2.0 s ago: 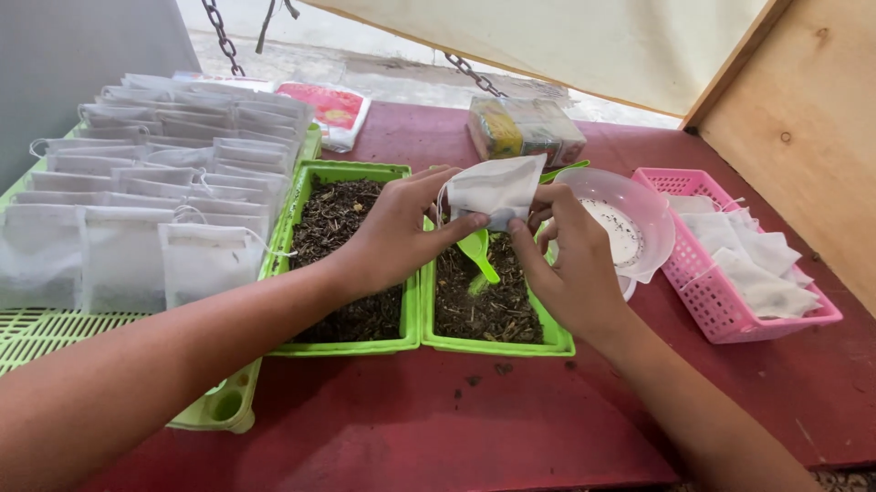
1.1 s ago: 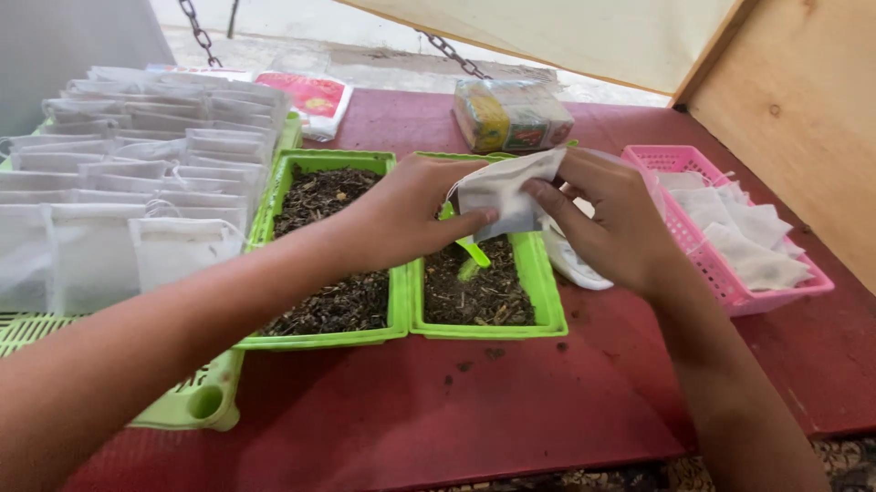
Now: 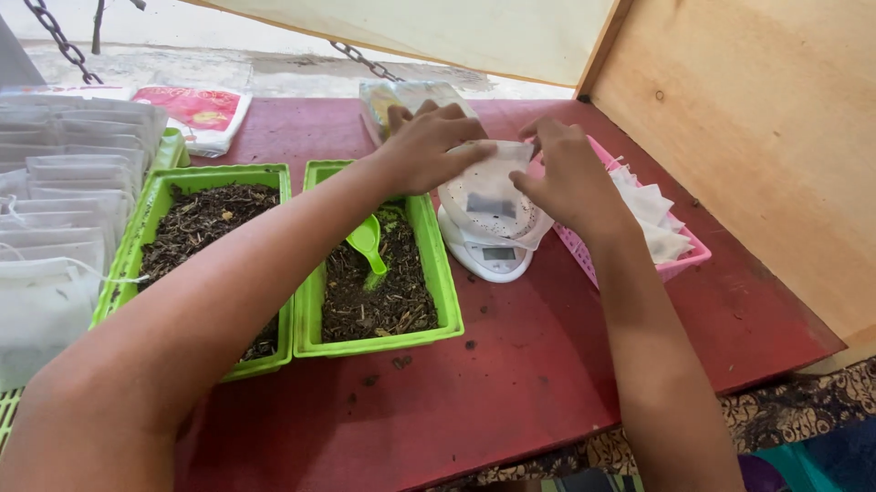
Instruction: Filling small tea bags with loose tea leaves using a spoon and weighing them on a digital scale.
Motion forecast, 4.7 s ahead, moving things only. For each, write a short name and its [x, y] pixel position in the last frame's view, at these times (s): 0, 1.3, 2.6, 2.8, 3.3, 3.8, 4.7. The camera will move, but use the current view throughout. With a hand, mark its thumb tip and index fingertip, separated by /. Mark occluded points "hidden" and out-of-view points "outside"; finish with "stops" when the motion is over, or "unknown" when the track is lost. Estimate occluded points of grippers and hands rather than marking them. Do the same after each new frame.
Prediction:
left hand: [494, 146]/[485, 150] [468, 136]/[452, 159] stops
right hand: [511, 177]/[523, 143] [533, 170]/[541, 179] [531, 175]/[551, 165] stops

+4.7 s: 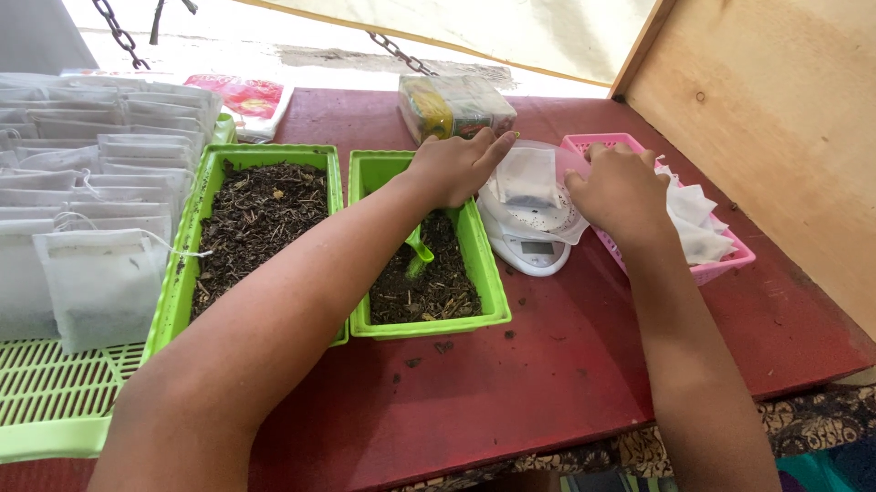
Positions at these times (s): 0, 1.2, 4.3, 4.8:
right hand: [573, 170]/[589, 160] [554, 163]/[558, 164] [588, 171]/[555, 170] [533, 189]/[539, 198]

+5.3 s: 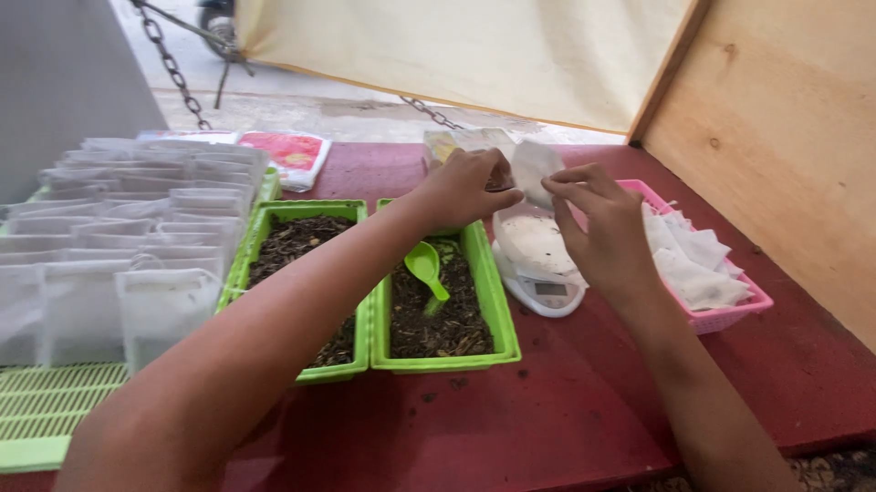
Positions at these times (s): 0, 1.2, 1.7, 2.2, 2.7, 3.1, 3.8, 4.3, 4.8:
white drawstring tea bag: [535, 174] [53, 314] [82, 323] [74, 326] stops
white drawstring tea bag: hidden hidden hidden hidden hidden [646, 223] [641, 168] [446, 189] [363, 192]
left hand: [524, 198]/[507, 166] outside/[4, 327] [15, 380]/[46, 316] [108, 248]/[102, 209] [549, 222]/[548, 210] [653, 239]/[625, 231] [630, 165]/[629, 152] [436, 192]/[421, 186] [358, 196]/[347, 198]
right hand: [555, 198]/[540, 189] [78, 323]/[17, 256] [97, 322]/[38, 259] [420, 172]/[426, 151] [691, 225]/[672, 222] [651, 235]/[646, 224] [660, 157]/[661, 147] [481, 215]/[480, 191] [411, 261]/[410, 237]

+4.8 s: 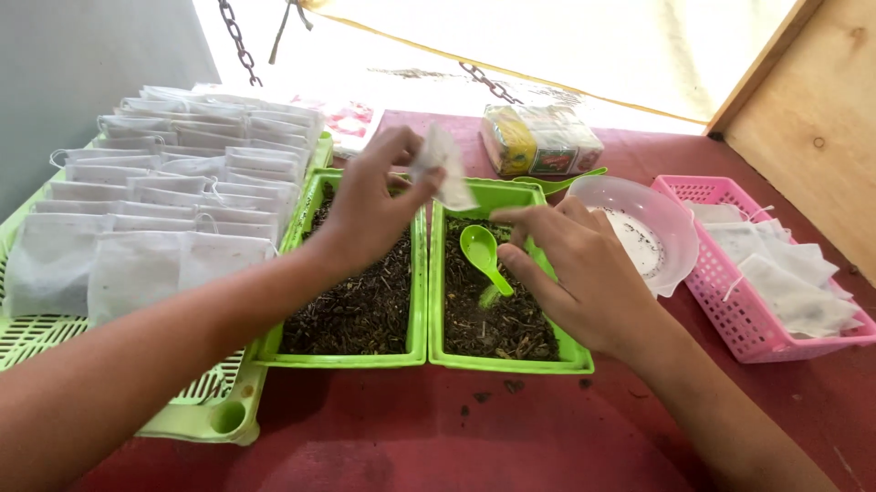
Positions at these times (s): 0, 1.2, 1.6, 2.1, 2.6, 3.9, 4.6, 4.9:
white drawstring tea bag: [443, 168] [485, 218] [485, 228] [463, 205] [456, 217] [458, 213] [478, 237] [476, 236]
left hand: [438, 172]/[426, 174] [478, 223]/[456, 218] [484, 237]/[465, 241] [472, 210]/[463, 210] [476, 216]/[455, 210] [465, 194]/[462, 211] [496, 278]/[505, 196] [495, 260]/[506, 217]
right hand: [500, 251]/[494, 223] [513, 233]/[527, 203] [522, 224]/[528, 205] [503, 236]/[504, 244] [497, 247]/[507, 224] [510, 238]/[504, 225] [528, 227]/[527, 217] [525, 231]/[520, 219]

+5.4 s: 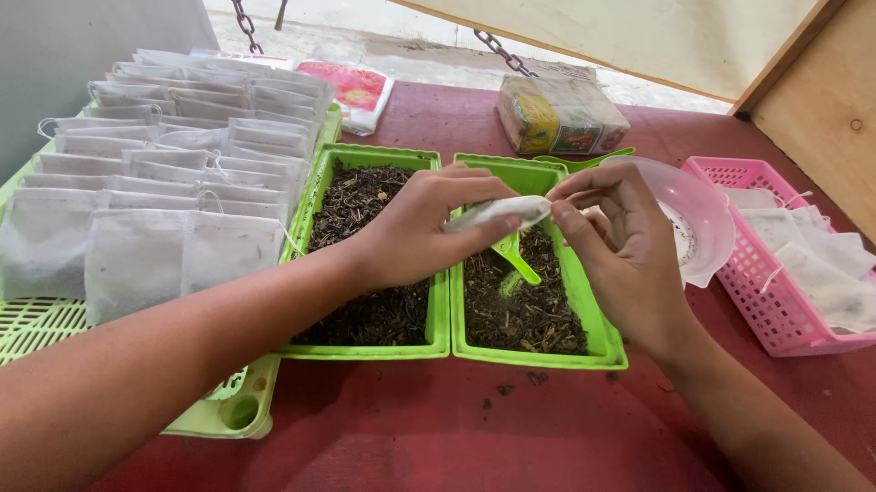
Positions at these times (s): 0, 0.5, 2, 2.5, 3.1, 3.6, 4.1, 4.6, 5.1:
white drawstring tea bag: [501, 215] [500, 213] [516, 201] [513, 204] [503, 212] [504, 217] [510, 216] [505, 216] [522, 206]
left hand: [516, 222]/[516, 221] [515, 214]/[498, 224] [502, 220]/[491, 216] [510, 204]/[514, 195] [521, 206]/[514, 180] [517, 191]/[508, 193] [517, 180]/[502, 192] [522, 203]/[518, 175] [487, 232]/[523, 148]
right hand: [557, 207]/[564, 192] [537, 229]/[542, 203] [547, 220]/[551, 211] [550, 221]/[544, 222] [537, 230]/[558, 210] [535, 234]/[563, 220] [547, 225]/[568, 222] [550, 226]/[532, 222] [543, 229]/[544, 208]

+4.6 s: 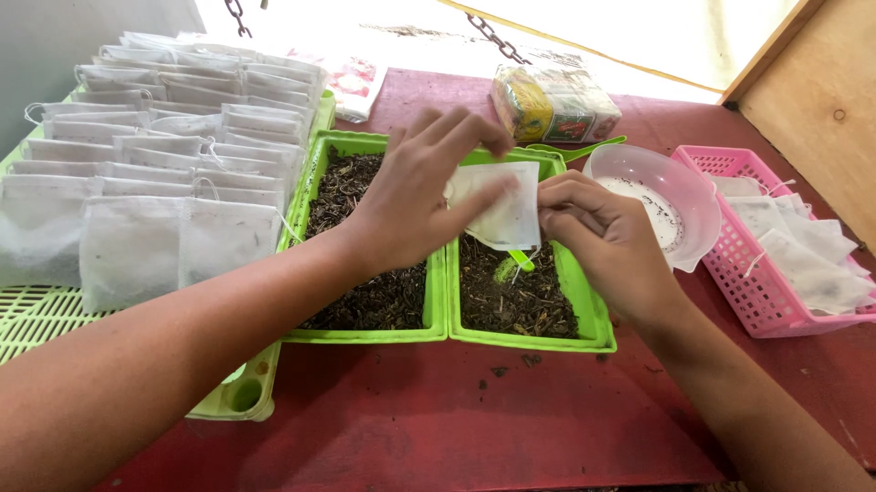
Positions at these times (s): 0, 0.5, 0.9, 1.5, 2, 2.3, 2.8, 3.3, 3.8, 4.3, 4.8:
white drawstring tea bag: [497, 204] [514, 194] [518, 199] [506, 206] [487, 181] [484, 183] [477, 175] [478, 178] [479, 178] [490, 210] [489, 219]
green plastic spoon: [520, 258] [520, 258] [520, 258] [520, 258] [521, 225] [516, 200] [508, 239] [513, 249] [528, 251] [560, 226] [557, 201]
left hand: [514, 190]/[510, 163] [479, 219]/[515, 136] [499, 245]/[533, 147] [519, 240]/[510, 180] [502, 210]/[490, 154] [499, 211]/[486, 161] [492, 202]/[481, 152] [489, 208]/[487, 147] [491, 203]/[488, 151] [501, 241]/[507, 182] [515, 238]/[508, 202]
right hand: [541, 213]/[524, 209] [535, 216]/[536, 195] [534, 217]/[520, 205] [548, 208]/[549, 199] [527, 243]/[530, 229] [541, 214]/[531, 201] [558, 205]/[539, 207] [559, 204]/[535, 204] [578, 190]/[553, 191] [634, 156]/[606, 163] [644, 147]/[620, 147]

